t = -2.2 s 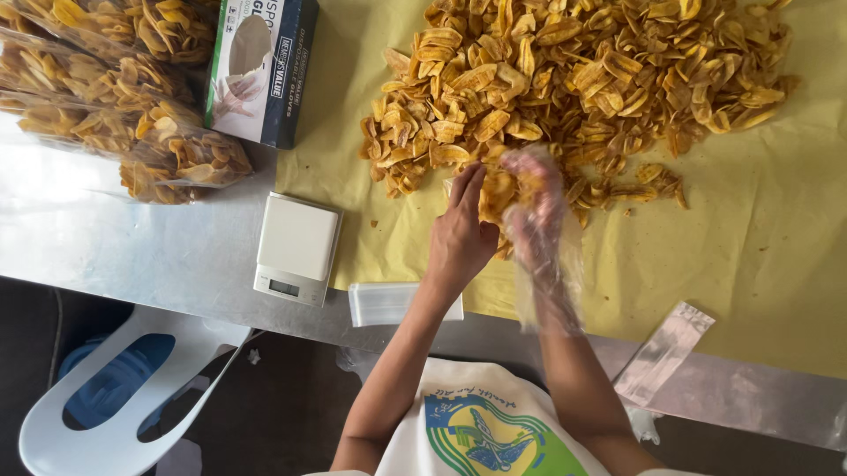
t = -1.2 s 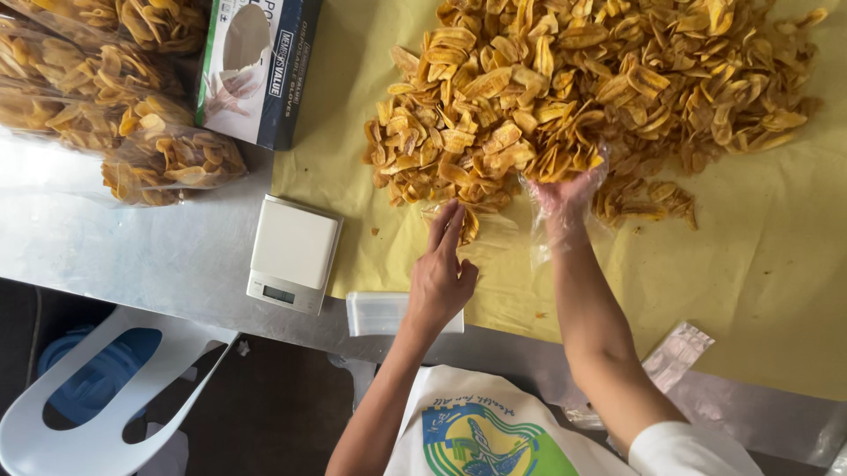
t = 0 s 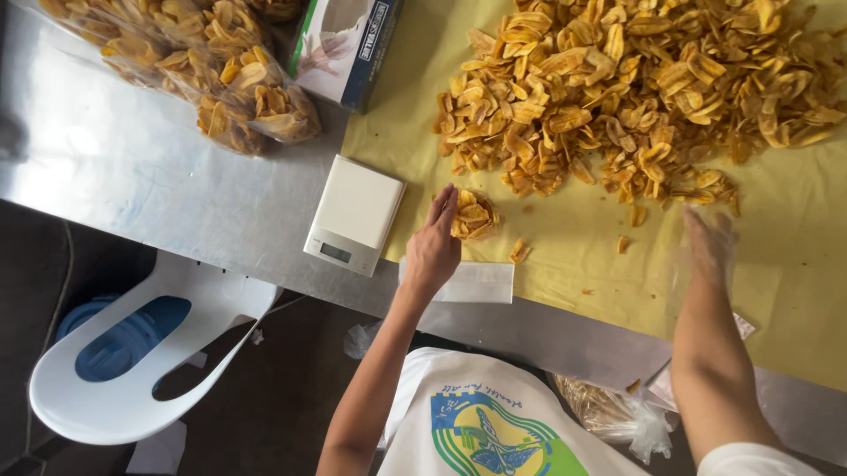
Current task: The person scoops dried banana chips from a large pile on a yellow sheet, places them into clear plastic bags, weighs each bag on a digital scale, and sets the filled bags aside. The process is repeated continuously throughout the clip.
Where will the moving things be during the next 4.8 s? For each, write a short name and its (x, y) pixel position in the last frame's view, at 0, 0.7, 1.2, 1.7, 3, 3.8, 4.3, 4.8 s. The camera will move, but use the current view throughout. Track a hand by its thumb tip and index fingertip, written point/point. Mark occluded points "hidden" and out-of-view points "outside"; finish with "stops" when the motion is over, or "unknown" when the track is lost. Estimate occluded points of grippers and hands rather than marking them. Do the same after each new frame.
clear plastic bag of banana chips: (472, 214) (352, 205) (351, 213) stops
left hand: (447, 239)/(456, 186) (341, 238)/(325, 187) (329, 237)/(324, 205) (296, 239)/(291, 214) (285, 242)/(284, 218) (292, 246)/(290, 224) (296, 241)/(295, 218) (290, 232)/(288, 207)
right hand: (690, 194)/(719, 196) (570, 163)/(606, 138) (614, 157)/(633, 140) (582, 133)/(584, 125) (539, 231)/(556, 212) (537, 196)/(541, 185) (367, 236)/(354, 217) (507, 175)/(528, 143)

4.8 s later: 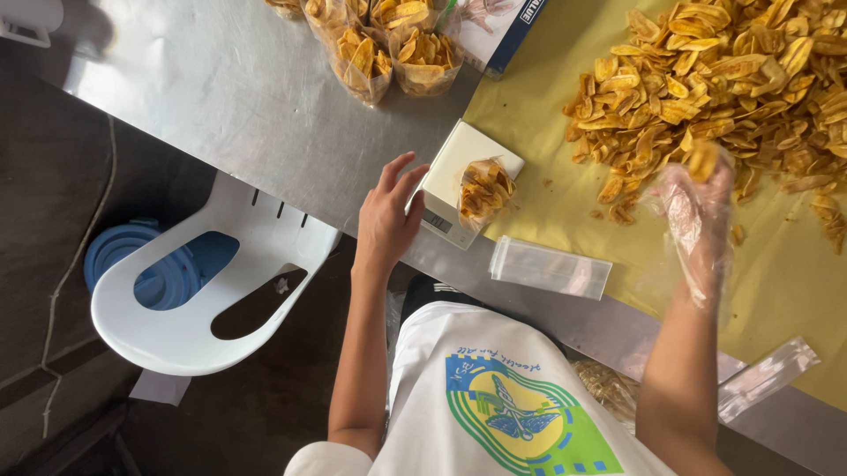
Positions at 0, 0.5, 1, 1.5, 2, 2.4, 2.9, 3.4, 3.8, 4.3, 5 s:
clear plastic bag of banana chips: (484, 189) (499, 188) outside outside outside stops
left hand: (419, 193)/(425, 166) (484, 196)/(490, 182) outside outside (563, 265)/(577, 230) (552, 287)/(560, 275) (553, 289)/(554, 282) (550, 293)/(547, 282) (553, 285)/(560, 280) (571, 273)/(577, 257) (551, 294)/(558, 279)
right hand: (659, 184)/(688, 155) (613, 248)/(637, 229) (612, 230)/(623, 212) (610, 239)/(624, 221) (614, 268)/(630, 250) (647, 319)/(667, 303) (662, 327)/(682, 309) (662, 330)/(680, 312) (658, 327)/(675, 308) (658, 330)/(673, 311) (660, 339)/(674, 317)

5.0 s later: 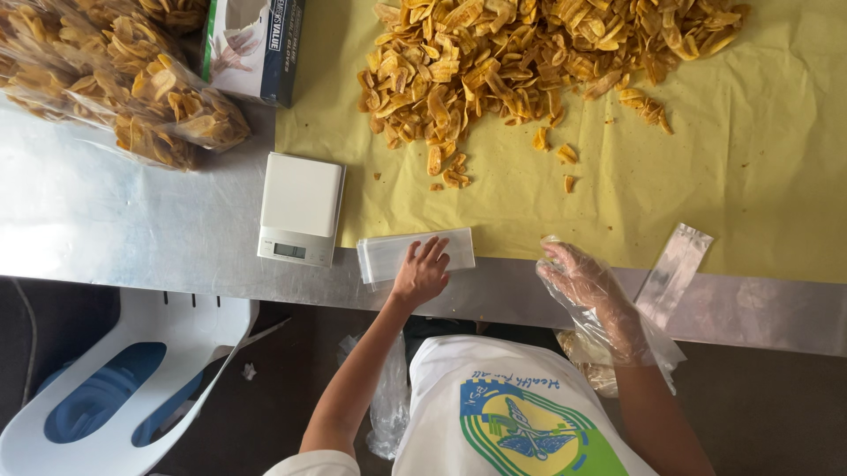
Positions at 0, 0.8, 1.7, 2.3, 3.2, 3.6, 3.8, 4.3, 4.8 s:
clear plastic bag of banana chips: hidden hidden (454, 216) (466, 225) (433, 61) (441, 71) (449, 75) (501, 78) (481, 86)
left hand: (447, 277)/(444, 261) (450, 254)/(450, 246) (485, 234)/(493, 216) (463, 221)/(473, 208) (423, 114)/(432, 69) (462, 118)/(456, 53) (476, 121)/(473, 58) (482, 123)/(485, 57) (463, 121)/(467, 59)
right hand: (542, 270)/(548, 245) (536, 276)/(541, 253) (493, 239)/(489, 230) (466, 209)/(454, 187) (578, 70)/(548, 29) (612, 72)/(587, 36) (595, 87)/(562, 36) (660, 112)/(651, 117) (627, 50)/(590, 73)

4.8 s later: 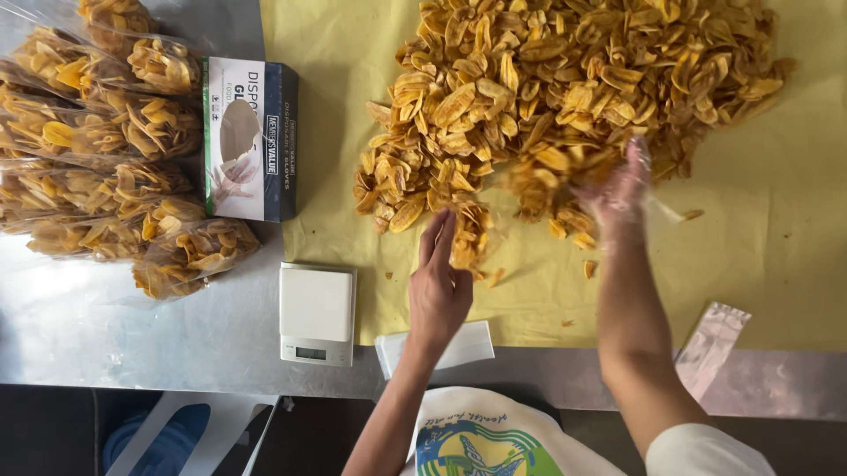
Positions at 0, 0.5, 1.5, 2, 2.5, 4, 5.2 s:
clear plastic bag of banana chips: (468, 238) (462, 233) (320, 331) (305, 309) (306, 313) (306, 313) (168, 442)
left hand: (452, 271)/(451, 213) (459, 265)/(444, 209) (300, 375)/(287, 332) (280, 343)/(268, 315) (246, 385)/(236, 366) (238, 392)/(231, 377) (145, 473)/(136, 425)
right hand: (639, 139)/(600, 145) (591, 144)/(562, 120) (585, 193)/(612, 181) (487, 197)/(509, 157) (502, 202)/(510, 192) (453, 267)/(455, 248) (489, 281)/(487, 266)

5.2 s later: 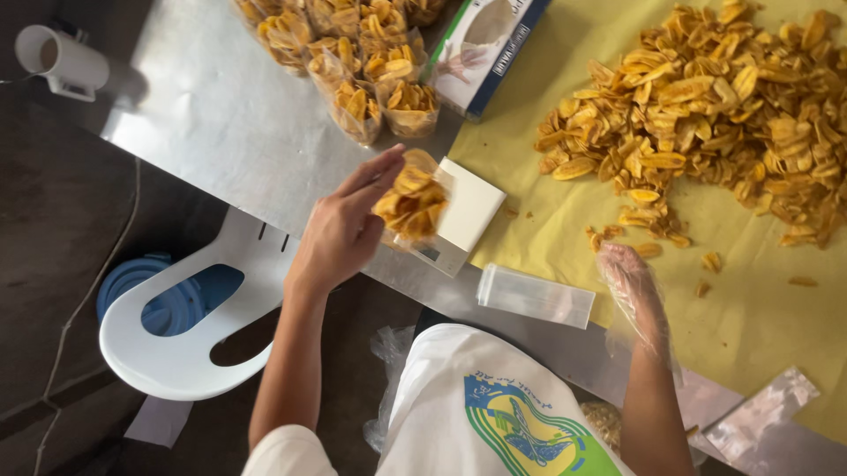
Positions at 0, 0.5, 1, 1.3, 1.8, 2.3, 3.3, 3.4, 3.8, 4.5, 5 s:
clear plastic bag of banana chips: (413, 202) (290, 112) outside outside outside hidden hidden hidden hidden hidden hidden
stack of empty clear plastic bags: (536, 296) (536, 296) (536, 296) (536, 296) (536, 296) (526, 283) (541, 287) stops
left hand: (361, 224)/(395, 173) (234, 108)/(248, 51) outside outside (537, 208)/(543, 200) (546, 306)/(552, 291) (562, 286)/(566, 275) (562, 286)/(566, 276) (563, 284)/(565, 279) (566, 280)/(571, 275) (562, 300)/(566, 297)
right hand: (605, 259)/(604, 248) (563, 250)/(566, 237) (571, 238)/(573, 230) (571, 239)/(573, 230) (618, 273)/(624, 260) (650, 321)/(657, 308) (652, 333)/(659, 322) (651, 336)/(658, 325) (645, 336)/(654, 324) (635, 334)/(643, 321) (630, 335)/(640, 322)

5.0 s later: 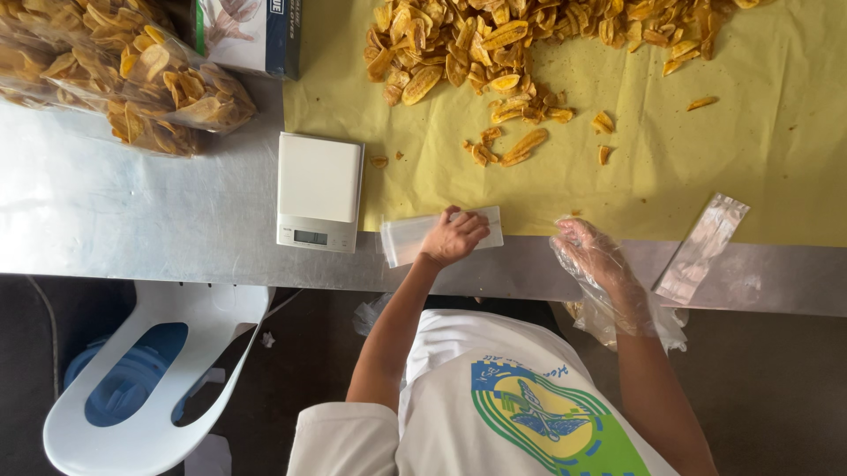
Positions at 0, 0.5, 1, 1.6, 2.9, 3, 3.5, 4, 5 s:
empty clear plastic bag: hidden (477, 219) (449, 174) (471, 184) (503, 220) (497, 211) (467, 180) (418, 147) (494, 65)
left hand: (481, 235)/(483, 230) (477, 237)/(467, 235) (504, 196)/(499, 195) (505, 204)/(498, 195) (504, 225)/(505, 206) (504, 232)/(513, 226) (444, 170)/(462, 171) (399, 158)/(404, 138) (469, 106)/(468, 45)
right hand: (556, 243)/(563, 224) (489, 207)/(479, 203) (482, 217)/(479, 210) (461, 221)/(461, 215) (506, 134)/(511, 126) (504, 145)/(508, 136) (588, 141)/(579, 129) (674, 109)/(659, 71) (577, 34)/(558, 26)

